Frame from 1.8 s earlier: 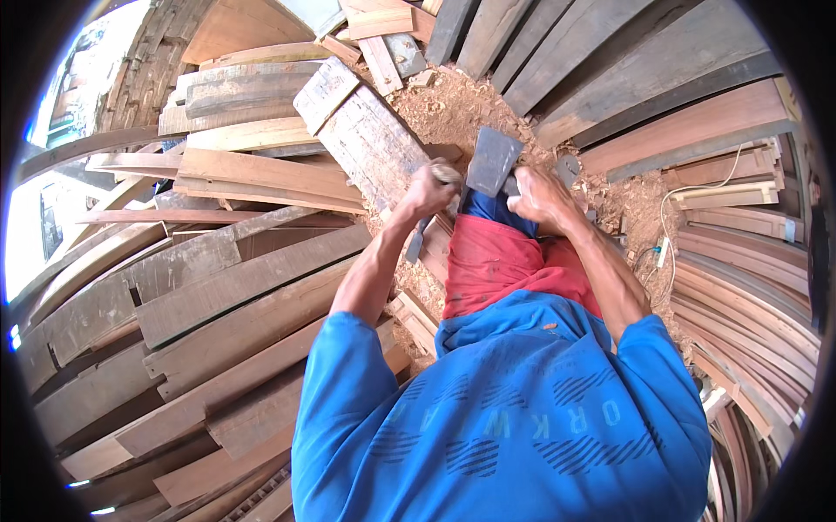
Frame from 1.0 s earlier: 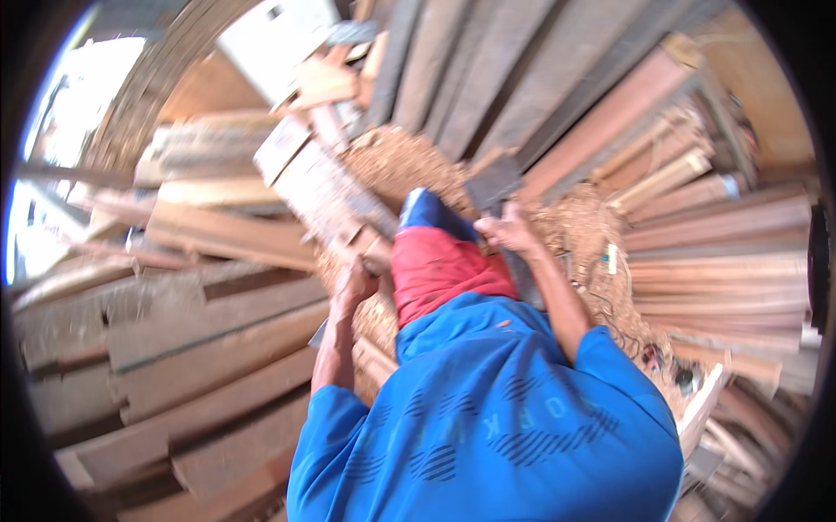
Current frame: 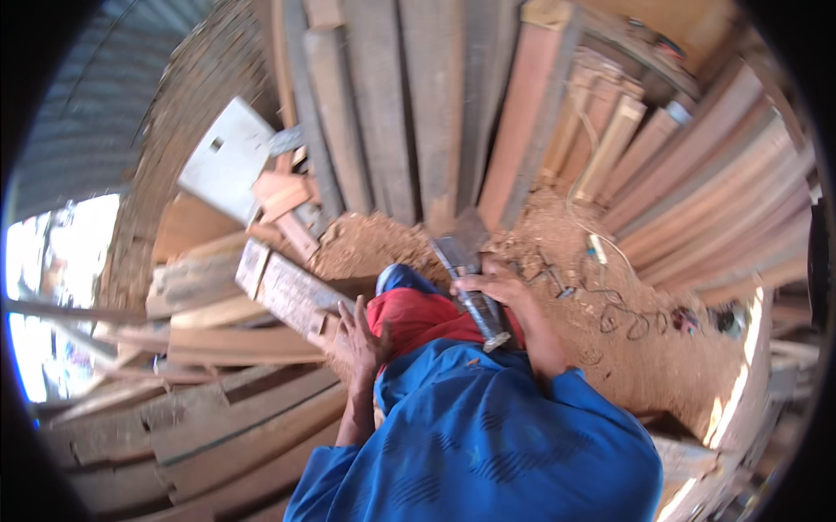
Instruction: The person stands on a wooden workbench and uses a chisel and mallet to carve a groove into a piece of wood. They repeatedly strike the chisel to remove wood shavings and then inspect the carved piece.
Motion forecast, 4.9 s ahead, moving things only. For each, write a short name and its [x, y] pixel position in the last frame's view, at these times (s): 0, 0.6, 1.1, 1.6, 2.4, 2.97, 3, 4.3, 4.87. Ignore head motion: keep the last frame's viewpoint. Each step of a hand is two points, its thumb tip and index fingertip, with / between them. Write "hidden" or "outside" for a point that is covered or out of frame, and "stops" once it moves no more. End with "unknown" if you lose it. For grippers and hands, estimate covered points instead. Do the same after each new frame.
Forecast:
hatchet with dark handle: [470, 254] [503, 195] [468, 212] [480, 222] [536, 281] [517, 300] [515, 298] [422, 318] [395, 348]
chisel with worn pale-topped handle: [473, 298] [516, 231] [488, 241] [499, 253] [538, 318] [496, 401] [475, 410] [348, 352] [350, 354]
grooved light wood piece with tenon: [337, 339] [337, 339] [382, 354] [349, 326] [392, 381] stops
left hand: [390, 321]/[360, 297] [421, 377]/[386, 397] [429, 367]/[382, 389] [343, 318]/[308, 335] [445, 328]/[421, 314] [519, 379]/[516, 383] [502, 383]/[495, 388] [349, 331]/[343, 334] [351, 333]/[346, 338]
right hand: [461, 284]/[462, 276] [496, 207]/[499, 208] [468, 231]/[469, 235] [479, 239]/[483, 244] [525, 294]/[525, 292] [505, 299]/[504, 300] [501, 293]/[501, 297] [400, 341]/[391, 309] [389, 351]/[369, 312]

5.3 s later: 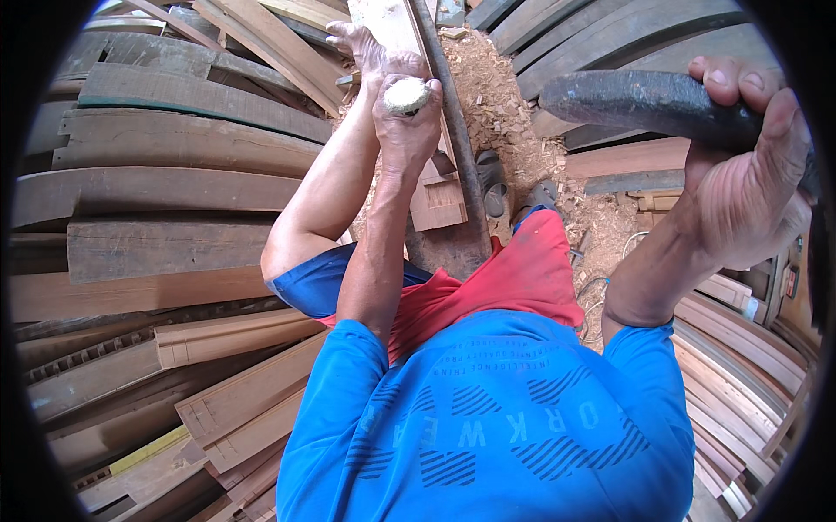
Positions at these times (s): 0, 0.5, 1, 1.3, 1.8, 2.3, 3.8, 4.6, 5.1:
hatchet with dark handle: [705, 115] [480, 71] [483, 62] [485, 57] [556, 57] [752, 118] [506, 283] [635, 176] [547, 56]
chisel with worn pale-topped handle: [409, 104] [417, 106] [416, 97] [423, 89] [428, 102] [436, 115] [403, 117] [414, 113] [406, 117]
left hand: [439, 86]/[426, 91] [451, 86]/[436, 90] [445, 82]/[431, 87] [458, 73]/[445, 77] [459, 87]/[445, 96] [466, 104]/[451, 109] [425, 96]/[416, 97] [439, 97]/[428, 94] [430, 101]/[419, 99]

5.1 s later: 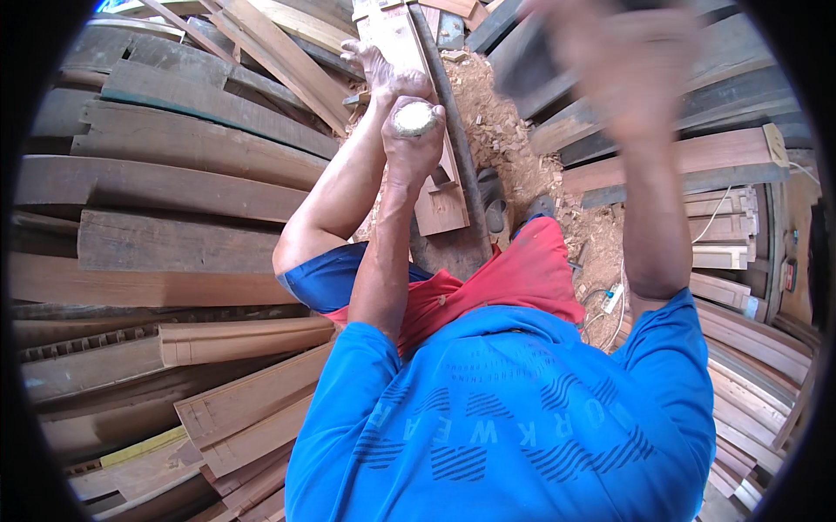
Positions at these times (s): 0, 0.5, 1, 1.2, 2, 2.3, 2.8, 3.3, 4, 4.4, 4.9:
hatchet with dark handle: [536, 59] [524, 53] [515, 49] hidden [499, 272] [494, 301] [501, 282] [533, 230] [456, 85] [470, 68] [493, 41]
chisel with worn pale-topped handle: [417, 125] [431, 122] [430, 117] [435, 124] [422, 179] [387, 151] [405, 131] [415, 124] [420, 120] stops
left hand: [438, 111]/[428, 109] [458, 113]/[448, 111] [453, 107]/[446, 96] [461, 112]/[454, 101] [449, 157]/[442, 145] [414, 130]/[407, 122] [426, 111]/[421, 104] [440, 110]/[434, 103] [444, 105]/[437, 99] [452, 105]/[447, 97] [446, 108]/[441, 101]

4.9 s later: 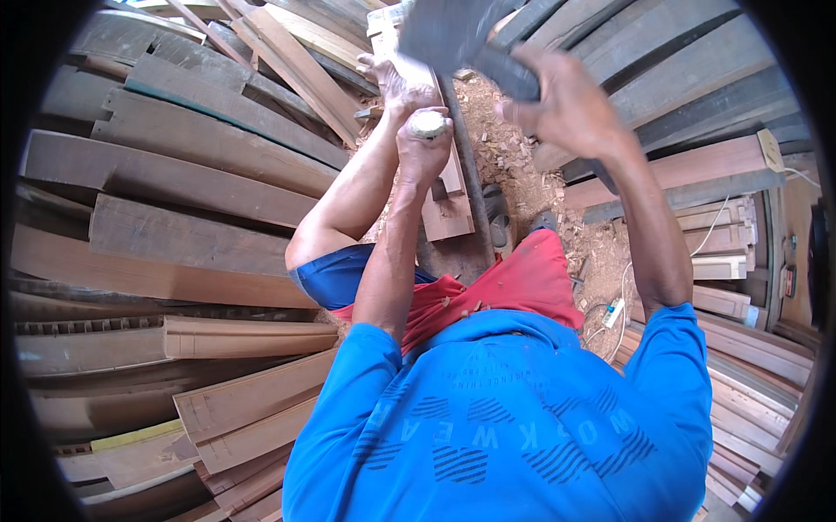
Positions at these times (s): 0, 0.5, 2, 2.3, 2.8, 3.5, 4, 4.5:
hatchet with dark handle: [490, 59] [702, 72] [626, 43] [583, 80] [532, 126] [698, 160] [723, 169] [501, 130]
chisel with worn pale-topped handle: [427, 130] [408, 141] [438, 142] [430, 143] [440, 154] [421, 150] [429, 154] [443, 162]
left hand: [449, 123]/[445, 116] [431, 125]/[428, 118] [459, 135]/[454, 127] [468, 130]/[464, 119] [461, 150]/[458, 138] [445, 139]/[440, 131] [453, 143]/[447, 134] [466, 154]/[463, 142]
right hand: [506, 102]/[507, 68] [654, 15]/[667, 21] [550, 54]/outside unknown

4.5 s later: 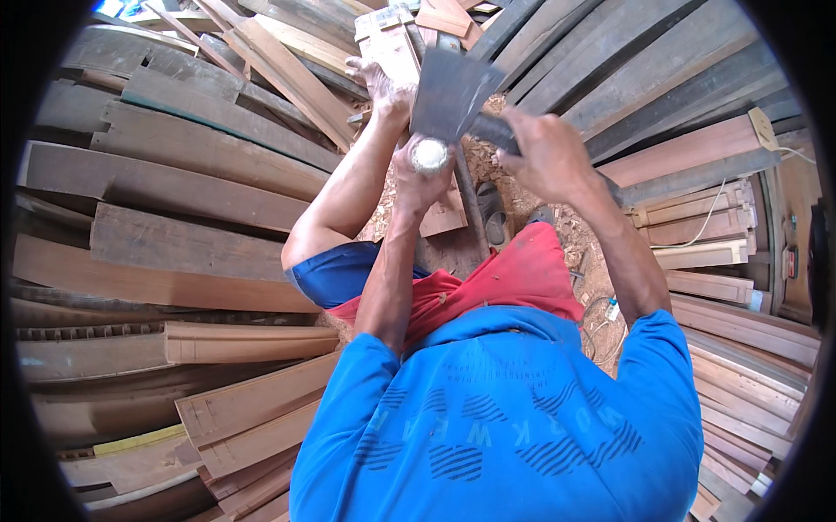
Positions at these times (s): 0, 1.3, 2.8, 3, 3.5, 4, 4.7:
hatchet with dark handle: [483, 120] [489, 129] [521, 123] [495, 127] [485, 84] [594, 30] [493, 81]
chisel with worn pale-topped handle: [430, 157] [425, 136] [418, 155] [421, 153] [427, 146] [424, 142] [430, 149]
left hand: [452, 148]/[448, 136] [449, 136]/[440, 122] [444, 147]/[433, 132] [446, 147]/[437, 132] [447, 139]/[441, 130] [449, 134]/[443, 127] [451, 145]/[447, 135]
right hand: [505, 150]/[509, 126] [490, 168]/[496, 145] [470, 149]/[480, 125] [473, 155]/[485, 134] [474, 114]/[488, 95] outside [481, 109]/[496, 89]

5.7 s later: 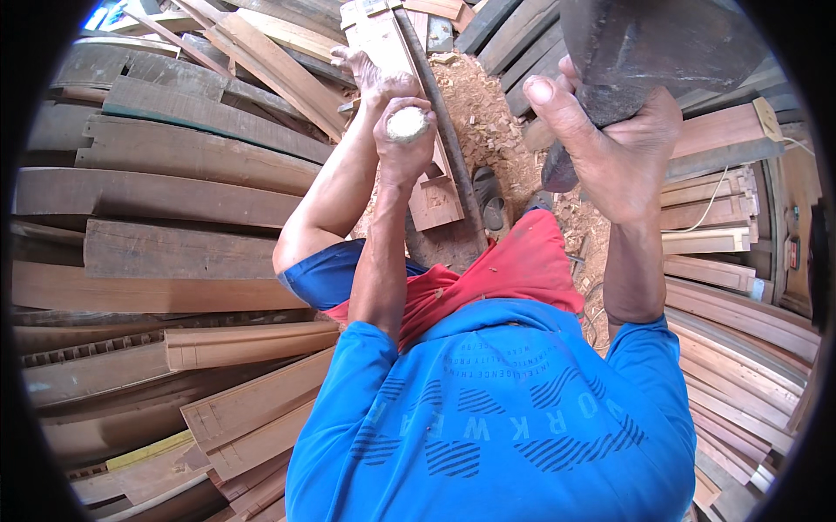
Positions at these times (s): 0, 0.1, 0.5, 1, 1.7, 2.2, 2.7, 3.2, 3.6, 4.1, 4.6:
hatchet with dark handle: [624, 81] [628, 81] [649, 98] [474, 110] [470, 117] [536, 84] [534, 73] [571, 118] [476, 95] [545, 29] [450, 75]
chisel with worn pale-topped handle: [408, 128] [427, 125] [407, 133] [418, 133] [412, 132] [400, 135] [416, 143] [416, 127] [423, 127] [409, 138] [418, 139]
left hand: [430, 113]/[427, 107] [447, 114]/[441, 106] [429, 121]/[422, 110] [444, 123]/[435, 113] [440, 120]/[433, 106] [421, 120]/[417, 114] [440, 130]/[431, 122] [445, 117]/[440, 107] [445, 120]/[440, 110] [432, 127]/[427, 120] [442, 129]/[433, 121]
right hand: [536, 86]/[559, 73] [544, 84]/[569, 69] [551, 89]/[581, 69] [489, 132]/[489, 100] [482, 148]/[485, 111] [476, 126]/[498, 80] [473, 110]/[493, 77] [474, 3]/outside [488, 119]/[485, 91] [498, 39]/outside [458, 117]/[460, 79]

